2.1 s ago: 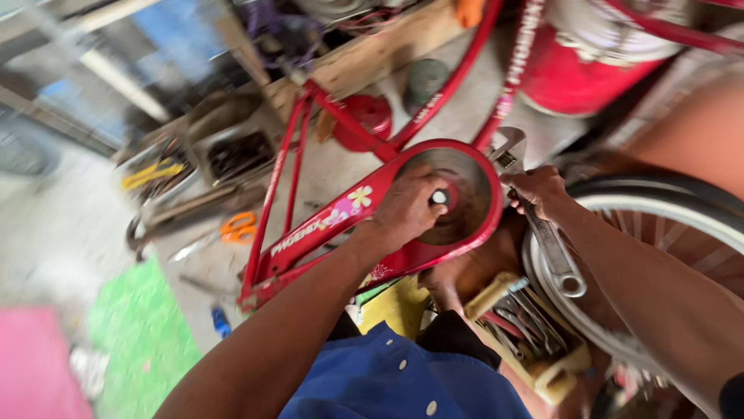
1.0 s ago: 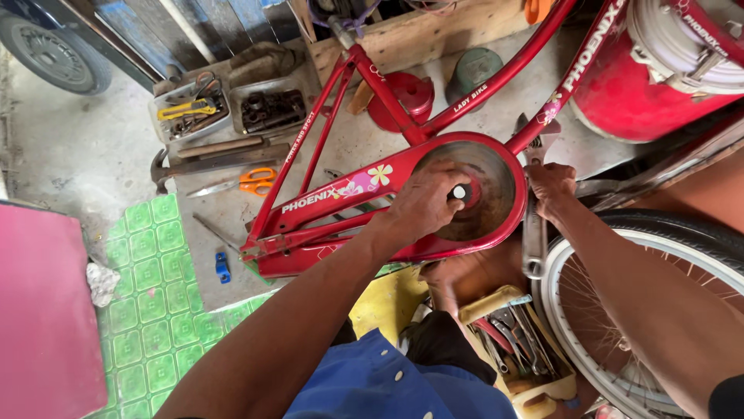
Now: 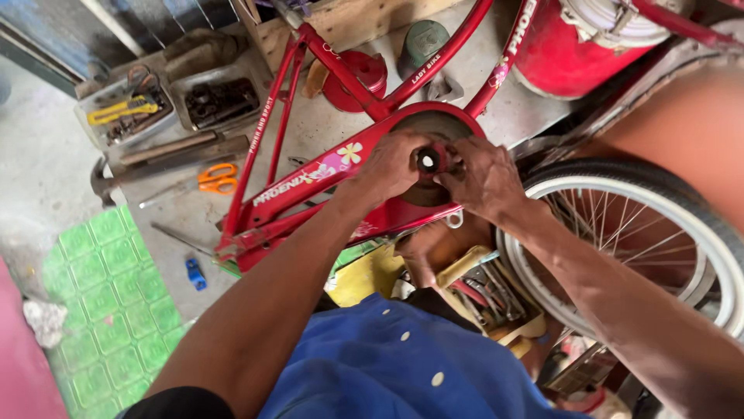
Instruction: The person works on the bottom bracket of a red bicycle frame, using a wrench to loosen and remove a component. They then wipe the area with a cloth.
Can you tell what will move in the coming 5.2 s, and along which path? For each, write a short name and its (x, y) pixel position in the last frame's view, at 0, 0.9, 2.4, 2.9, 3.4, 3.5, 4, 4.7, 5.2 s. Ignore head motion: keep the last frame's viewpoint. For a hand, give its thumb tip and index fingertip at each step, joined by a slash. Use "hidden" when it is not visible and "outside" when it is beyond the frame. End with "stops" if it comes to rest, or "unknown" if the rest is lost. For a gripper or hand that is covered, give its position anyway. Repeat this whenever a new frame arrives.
black ring-shaped bottom bracket cup: (428, 161) (430, 160) (460, 148) (464, 145) (463, 147) (463, 147) (442, 155) (427, 159) (429, 158)
left hand: (423, 163)/(431, 147) (402, 139)/(388, 115) (401, 142)/(387, 115) (399, 141)/(384, 113) (400, 154)/(381, 113) stops
right hand: (443, 176)/(449, 147) (411, 174)/(439, 148) (465, 158)/(470, 134) (466, 158)/(471, 131) (467, 164)/(471, 133) (465, 163)/(470, 133) (445, 170)/(443, 146) (420, 177)/(416, 146) (430, 171)/(419, 143)

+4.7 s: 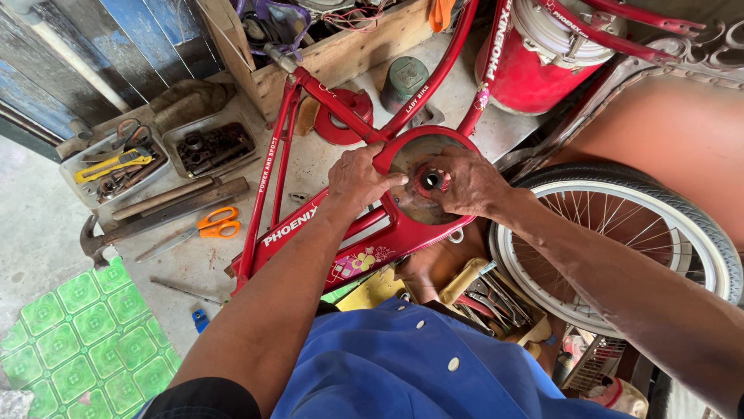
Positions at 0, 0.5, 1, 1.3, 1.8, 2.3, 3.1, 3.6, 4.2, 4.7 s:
right hand: (426, 198)/(418, 170) (434, 192)/(420, 167) (440, 191)/(420, 171) (430, 198)/(434, 163) (431, 194)/(420, 166) (428, 199)/(432, 163) (437, 191)/(417, 170) (433, 191)/(422, 167) (423, 192)/(427, 167) (436, 193)/(421, 173)

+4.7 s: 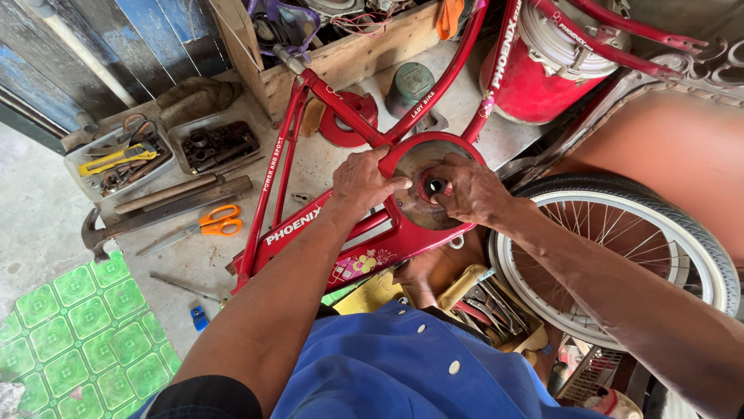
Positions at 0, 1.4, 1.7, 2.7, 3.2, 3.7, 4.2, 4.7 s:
right hand: (439, 199)/(424, 178) (428, 197)/(446, 182) (433, 198)/(438, 177) (440, 200)/(427, 176) (429, 196)/(442, 177) (439, 200)/(438, 175) (440, 198)/(426, 172) (432, 195)/(427, 171)

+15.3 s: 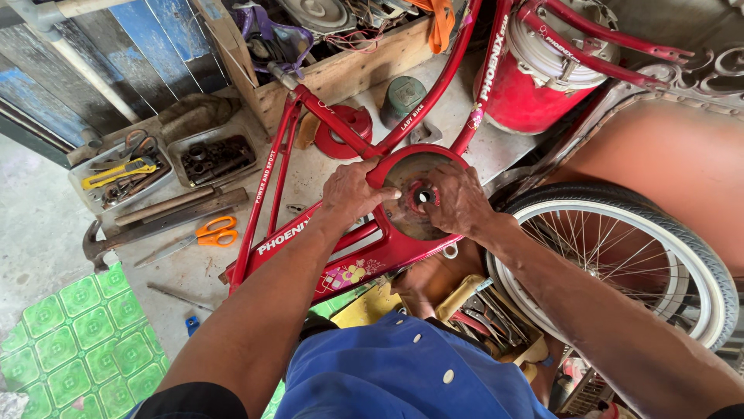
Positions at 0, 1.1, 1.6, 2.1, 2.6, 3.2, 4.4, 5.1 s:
left hand: (396, 198)/(378, 158) (397, 198)/(374, 158) (397, 198)/(375, 156) (397, 199)/(376, 159) (398, 198)/(375, 155) (400, 197)/(372, 151) (402, 199)/(383, 138) (410, 196)/(414, 163)

